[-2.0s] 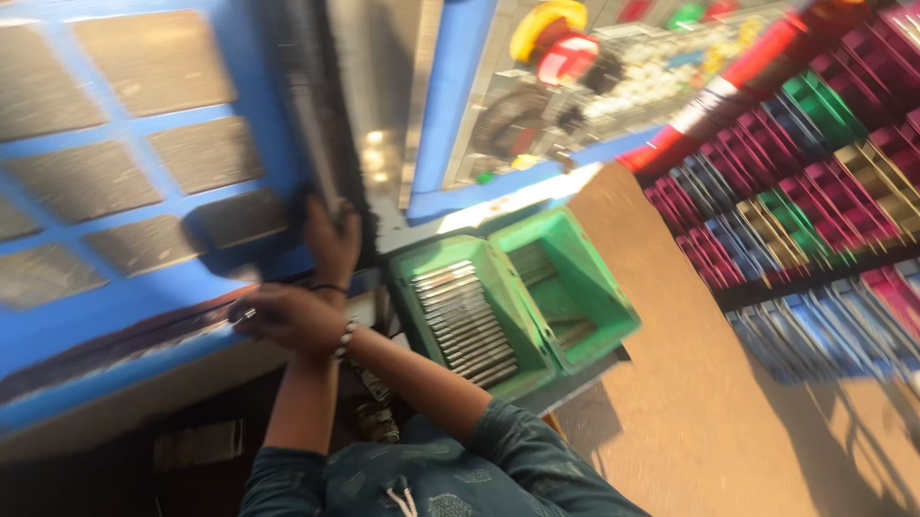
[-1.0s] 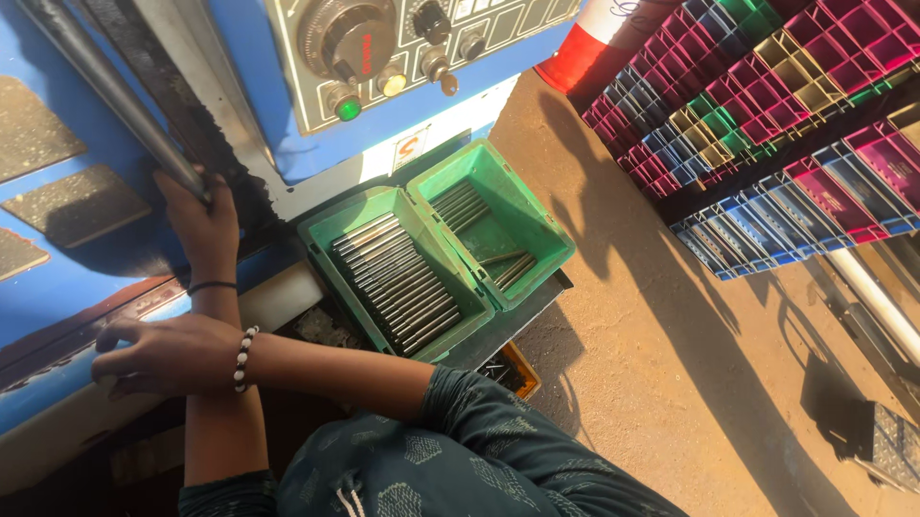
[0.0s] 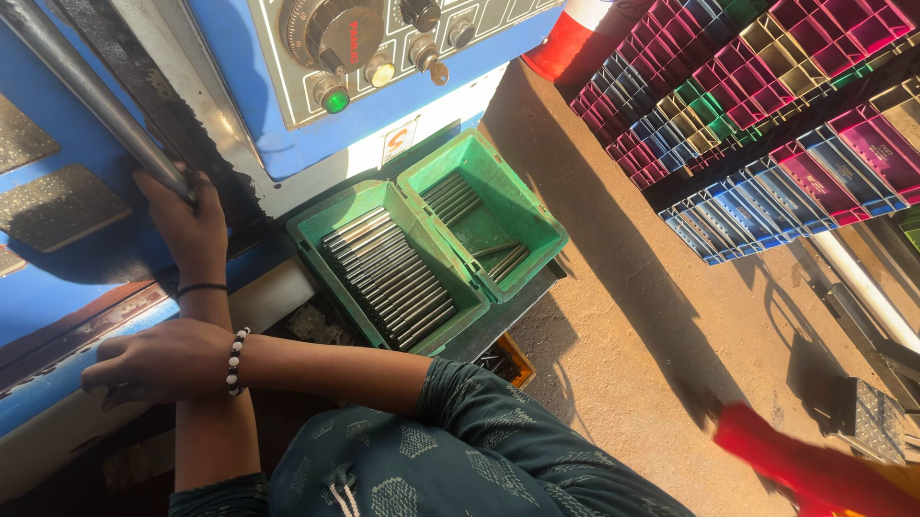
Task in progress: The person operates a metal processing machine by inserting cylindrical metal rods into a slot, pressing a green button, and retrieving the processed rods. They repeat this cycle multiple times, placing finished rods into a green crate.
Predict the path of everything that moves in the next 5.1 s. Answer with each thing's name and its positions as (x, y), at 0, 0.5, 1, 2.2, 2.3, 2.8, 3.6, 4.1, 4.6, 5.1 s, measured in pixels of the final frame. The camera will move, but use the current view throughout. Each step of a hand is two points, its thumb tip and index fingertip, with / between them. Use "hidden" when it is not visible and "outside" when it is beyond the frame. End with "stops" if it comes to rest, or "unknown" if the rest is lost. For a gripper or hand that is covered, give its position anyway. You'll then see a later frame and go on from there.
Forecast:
blue sliding machine door with windows and bar handle: (69, 175) (49, 180) (27, 189) outside outside outside outside outside outside outside
steel rod: hidden hidden hidden (18, 358) (2, 367) outside outside outside outside outside
left hand: (201, 168)/(168, 160) (205, 165)/(169, 153) (210, 158)/(165, 141) (190, 184)/(148, 150) (179, 194)/(140, 158) (154, 205)/(107, 165) outside outside outside outside
right hand: (109, 409)/(90, 393) (121, 402)/(95, 388) (120, 399)/(101, 384) (8, 382)/(25, 356) outside/(6, 364) outside outside outside outside outside

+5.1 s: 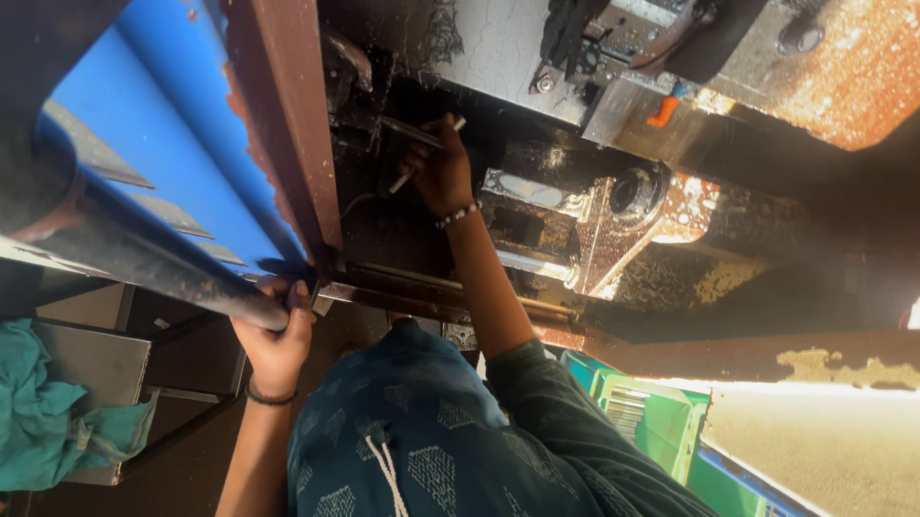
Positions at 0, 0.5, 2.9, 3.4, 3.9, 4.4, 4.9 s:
blue sliding machine door with windows and bar handle: (151, 165) (166, 194) hidden hidden (538, 264) (538, 264) hidden
machined steel rod: (410, 131) (401, 125) (796, 500) (571, 438) (377, 457) outside outside
right hand: (450, 116)/(427, 131) (409, 121)/(426, 120) (793, 496)/(839, 483) (573, 447)/(567, 445) (369, 451)/(365, 436) outside outside

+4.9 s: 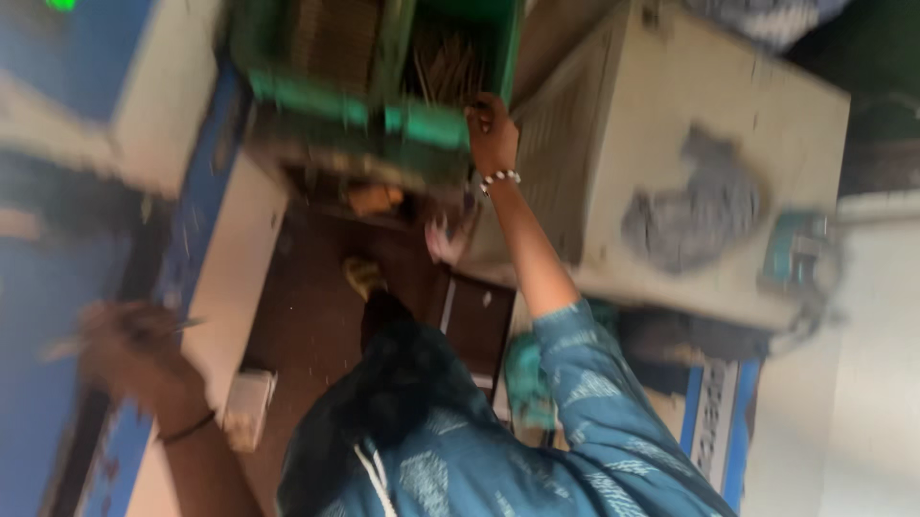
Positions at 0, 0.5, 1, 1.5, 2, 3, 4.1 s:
machined steel rod: (122, 337) (97, 277) (66, 202) (30, 382) outside outside outside
blue sliding machine door with bar handle: (50, 345) (17, 311) (1, 305) outside outside outside outside
dark steel rod: hidden hidden (434, 87) (229, 243) outside outside outside
left hand: (109, 323)/(127, 313) outside/(12, 269) (87, 194)/(74, 194) (43, 366)/(28, 373) outside outside outside
right hand: (465, 112)/(476, 95) (420, 88)/(432, 86) (448, 72)/(468, 47) (223, 222)/(198, 186) outside outside outside

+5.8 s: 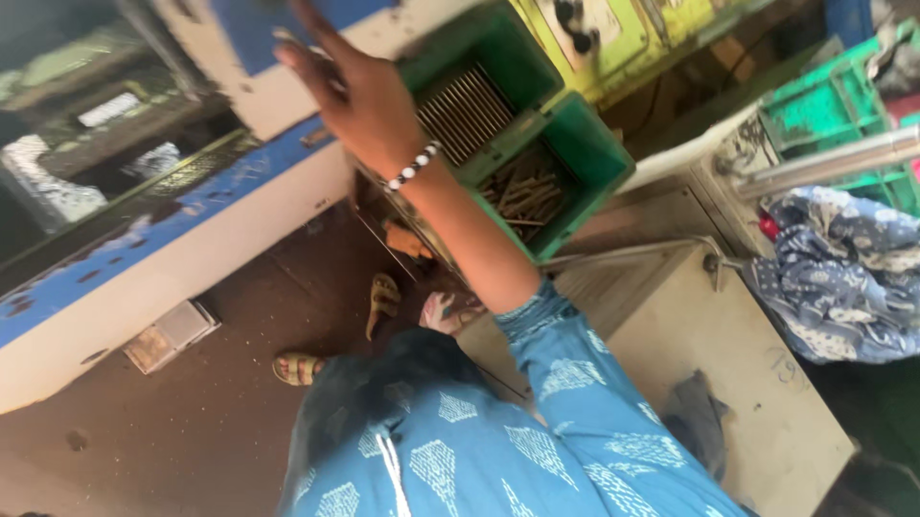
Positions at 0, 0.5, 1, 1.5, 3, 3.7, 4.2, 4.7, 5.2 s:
machined steel rod: hidden hidden hidden (234, 245) outside outside outside outside outside
blue sliding machine door with bar handle: hidden hidden (131, 182) (80, 156) hidden hidden hidden hidden hidden
machined steel rod: (292, 46) (462, 105) (430, 104) (426, 130) hidden hidden hidden hidden hidden
grey rag: (696, 424) (696, 424) (696, 424) (696, 424) (696, 424) (696, 424) (696, 424) (670, 414) (656, 401)
grey U-shaped snap gauge: hidden hidden hidden hidden hidden hidden hidden (578, 397) (601, 430)
right hand: (291, 69)/(302, 9) (448, 113)/(447, 100) (423, 108)/(424, 101) (417, 129)/(420, 124) outside outside outside outside outside

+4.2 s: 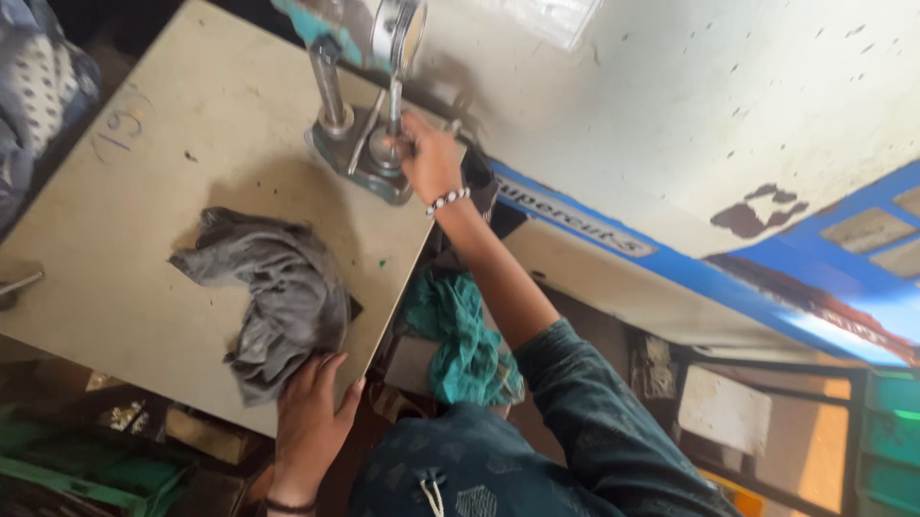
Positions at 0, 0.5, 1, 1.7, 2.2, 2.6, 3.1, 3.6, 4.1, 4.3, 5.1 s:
machined steel rod: (395, 115) (373, 105) (371, 106) (371, 92) (371, 86) (372, 86) (387, 247) (390, 316) (418, 328) (428, 329) (413, 338)
grey rag: (280, 294) (218, 285) (225, 290) stops
dark U-shaped snap gauge: hidden (340, 294) (340, 294) (340, 294) (340, 294) (340, 294) (372, 325) (360, 350) (386, 347) (402, 349) (348, 340)
left hand: (359, 382)/(339, 355) (295, 353)/(248, 343) (381, 326)/(340, 283) (375, 319)/(349, 285) (375, 313)/(339, 286) (381, 310)/(335, 277) (378, 329)/(370, 315) (374, 339)/(364, 318) (394, 344)/(388, 319) (406, 353)/(403, 323) (374, 377)/(306, 344)
right hand: (395, 143)/(396, 123) (373, 132)/(380, 115) (372, 132)/(381, 119) (371, 119)/(380, 108) (370, 116)/(378, 104) (372, 115)/(377, 103) (391, 256)/(382, 253) (395, 310)/(401, 340) (416, 284)/(410, 338) (421, 283)/(425, 334) (418, 335)/(404, 344)

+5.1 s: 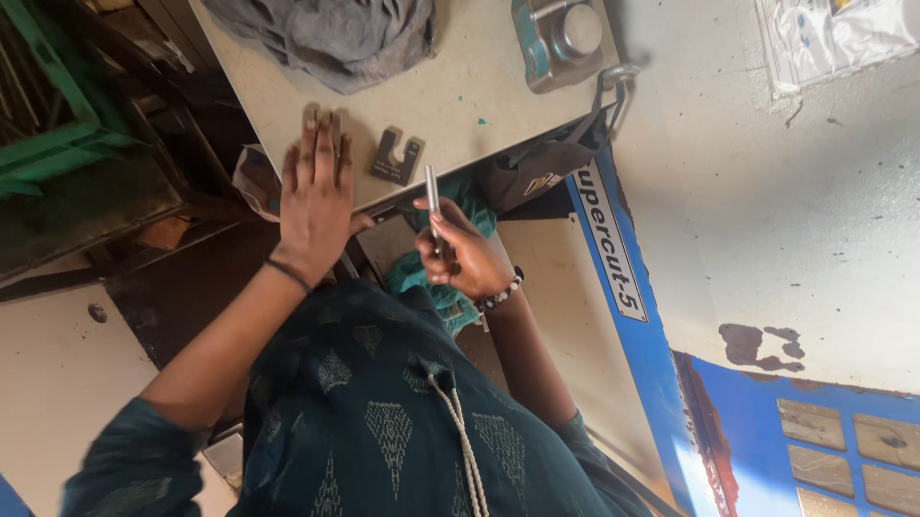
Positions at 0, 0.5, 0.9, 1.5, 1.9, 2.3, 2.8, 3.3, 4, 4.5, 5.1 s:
machined steel rod: (436, 213) (420, 208) (418, 213) (367, 177) (398, 227) (485, 407) outside outside outside outside outside
grey U-shaped snap gauge: (322, 129) (392, 195) (408, 210) (354, 176) (387, 217) (348, 119) hidden hidden hidden hidden hidden
left hand: (369, 218)/(345, 135) (382, 213)/(390, 188) (410, 227)/(419, 202) (364, 198)/(388, 187) (382, 236)/(410, 238) (334, 138)/(364, 140) (428, 254)/(444, 225) (503, 515)/outside outside outside outside
right hand: (442, 214)/(423, 211) (431, 216)/(408, 224) (434, 225)/(415, 236) (378, 210)/(361, 209) (397, 253)/(375, 253) (473, 416)/(457, 394) outside outside outside outside outside

